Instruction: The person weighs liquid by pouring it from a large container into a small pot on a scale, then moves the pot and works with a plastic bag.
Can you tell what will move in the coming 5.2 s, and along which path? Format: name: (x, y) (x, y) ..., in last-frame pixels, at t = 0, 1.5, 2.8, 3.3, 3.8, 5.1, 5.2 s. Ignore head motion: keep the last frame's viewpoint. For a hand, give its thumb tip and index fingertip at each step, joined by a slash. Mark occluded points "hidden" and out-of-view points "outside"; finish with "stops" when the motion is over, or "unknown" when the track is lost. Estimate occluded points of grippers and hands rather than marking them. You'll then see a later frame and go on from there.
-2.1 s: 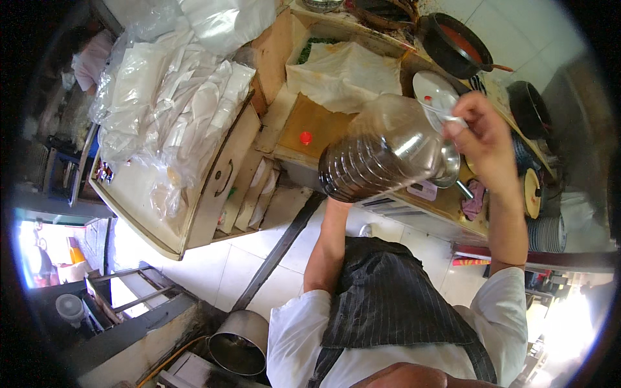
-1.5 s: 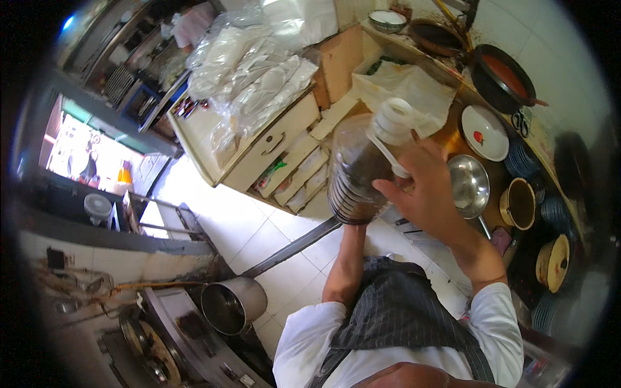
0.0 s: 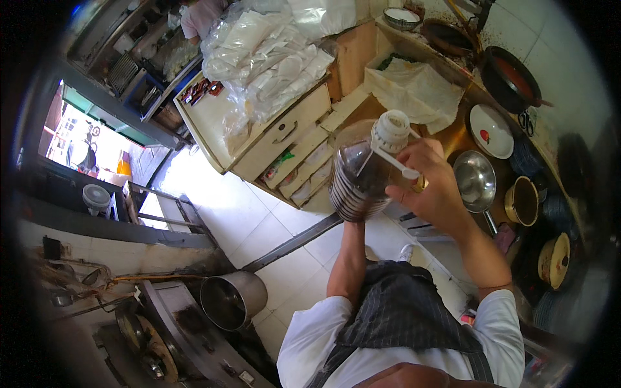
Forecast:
large clear plastic jug with white handle: (367, 170) (382, 173) (381, 176) (394, 156) (422, 93) (435, 202) (436, 203)
left hand: (371, 172)/(352, 153) (394, 168)/(363, 153) (398, 176)/(371, 159) (392, 166)/(374, 156) (391, 123)/(390, 98) (426, 228)/(417, 199) (428, 229)/(422, 199)
right hand: (396, 193)/(402, 168) (407, 170)/(410, 158) (417, 162)/(413, 153) (441, 129)/(433, 120) (529, 41)/(501, 36) (452, 211)/(463, 191) (451, 209)/(462, 189)

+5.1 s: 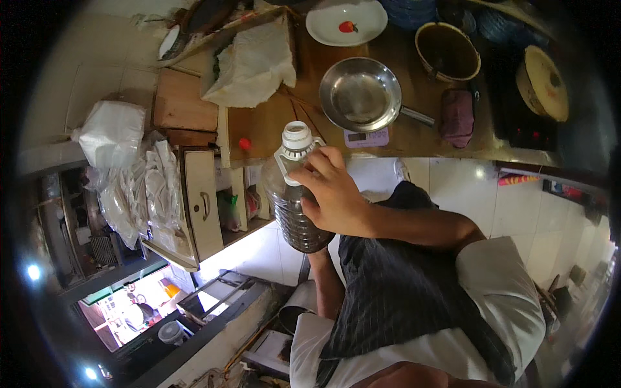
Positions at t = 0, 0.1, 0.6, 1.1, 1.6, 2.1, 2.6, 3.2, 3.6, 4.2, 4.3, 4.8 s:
large clear plastic jug with white handle: (298, 194) (301, 192) (317, 182) (319, 176) (315, 176) (314, 173) (311, 171) (308, 173) (306, 174) stops
left hand: (327, 206)/(296, 190) (330, 205)/(298, 188) (336, 201)/(309, 185) (338, 197)/(302, 176) (311, 195)/(296, 180) (305, 201)/(290, 186) (304, 202)/(287, 192) (296, 209)/(283, 201) (295, 211)/(277, 203) (287, 211)/(282, 205) stops
right hand: (310, 198)/(295, 177) (311, 193)/(298, 171) (323, 165)/(319, 142) (326, 155)/(324, 133) (324, 148)/(325, 125) (323, 142)/(326, 122) (321, 141)/(326, 121) (321, 138)/(325, 119) stops

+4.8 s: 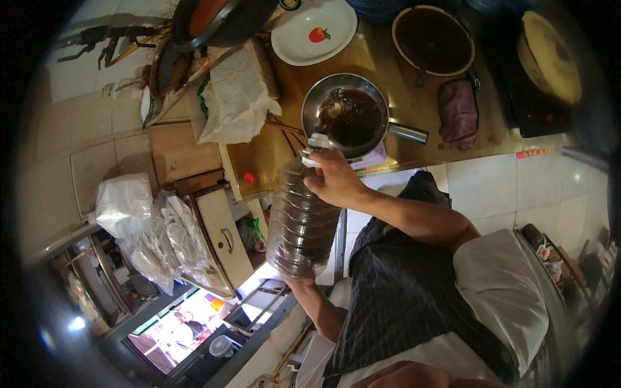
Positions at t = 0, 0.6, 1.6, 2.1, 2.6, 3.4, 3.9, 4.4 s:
large clear plastic jug with white handle: (304, 213) (301, 214) (299, 214) (297, 214) (296, 214) stops
left hand: (295, 246)/(291, 242) (300, 250)/(284, 239) (294, 243)/(269, 236) (290, 247)/(263, 242) (291, 248)/(264, 242) (291, 246)/(262, 239) stops

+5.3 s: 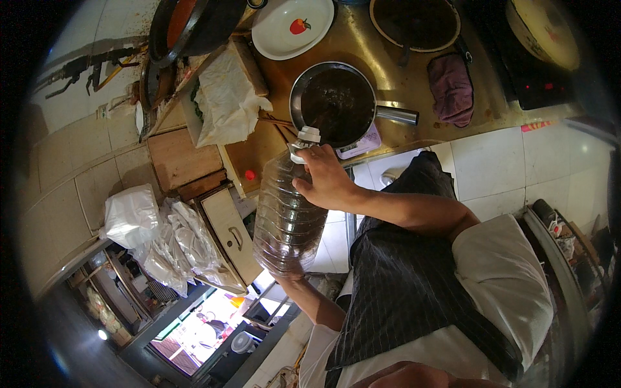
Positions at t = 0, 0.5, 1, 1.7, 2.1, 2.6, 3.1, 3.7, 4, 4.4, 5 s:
large clear plastic jug with white handle: (291, 210) (291, 210) (291, 210) (291, 210) (291, 211) (290, 211) (291, 210) (291, 210) (289, 204) (275, 198) (266, 197)
left hand: (288, 240)/(267, 235) (293, 243)/(263, 239) (290, 240)/(262, 237) (292, 242)/(261, 239) (294, 241)/(259, 240) (293, 241)/(263, 239) (294, 240)/(262, 237) (290, 240)/(262, 237) (297, 229)/(274, 221) (299, 215)/(289, 201) (302, 213)/(308, 195)
right hand: (299, 181)/(299, 154) (298, 181)/(299, 155) (299, 181)/(300, 155) (298, 182)/(300, 154) (298, 184)/(299, 156) (298, 183)/(300, 155) (298, 182)/(301, 156) (298, 183)/(299, 156) (294, 191)/(288, 164) (272, 233)/(255, 204) (212, 249)/(212, 237)

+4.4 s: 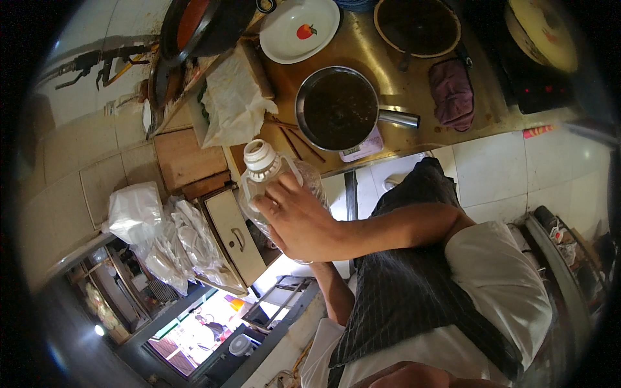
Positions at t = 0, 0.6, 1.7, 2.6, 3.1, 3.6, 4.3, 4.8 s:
large clear plastic jug with white handle: (279, 199) (272, 196) (241, 175) stops
red bottle cap: (254, 178) (254, 178) (254, 178) (193, 206) (198, 184) stops
small steel saucepan: (337, 109) (337, 109) (337, 109) (337, 109) (337, 109) (337, 109) (337, 109) (347, 100)
left hand: (303, 216)/(293, 203) (305, 215)/(311, 198) (301, 220)/(301, 217) (200, 197)/(198, 201) (207, 181)/(198, 180) (205, 186)/(198, 177) (201, 187)/(194, 181) (201, 190)/(195, 179)
right hand: (276, 231)/(261, 201) (216, 245)/(217, 234) (245, 196)/(230, 195) (364, 190)/(358, 188) (262, 202)/(248, 191) (231, 195)/(216, 187) (317, 163)/(302, 150) (400, 120)/(395, 98)

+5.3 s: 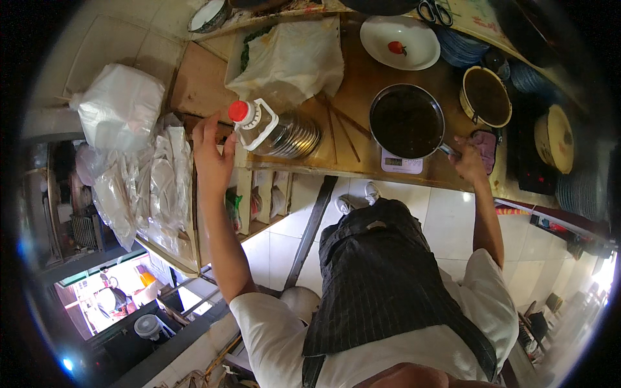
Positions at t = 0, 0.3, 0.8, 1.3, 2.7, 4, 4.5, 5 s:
small clear plastic bag: (167, 238) (167, 238) (167, 238) (167, 238) (171, 253) (169, 253) (172, 255) (174, 252)
left hand: (232, 135)/(221, 114) (233, 171)/(221, 158) (286, 221)/(284, 217) (233, 257)/(231, 255) (167, 253)/(160, 251) (168, 264)/(166, 264) (170, 256)/(168, 256) (168, 255)/(165, 255)
right hand: (453, 157)/(457, 138) (452, 150)/(457, 131) (367, 170)/(360, 155) (218, 235)/(217, 225) (158, 239)/(161, 241) (170, 253)/(167, 246) (171, 254)/(166, 251) (170, 246)/(164, 243)

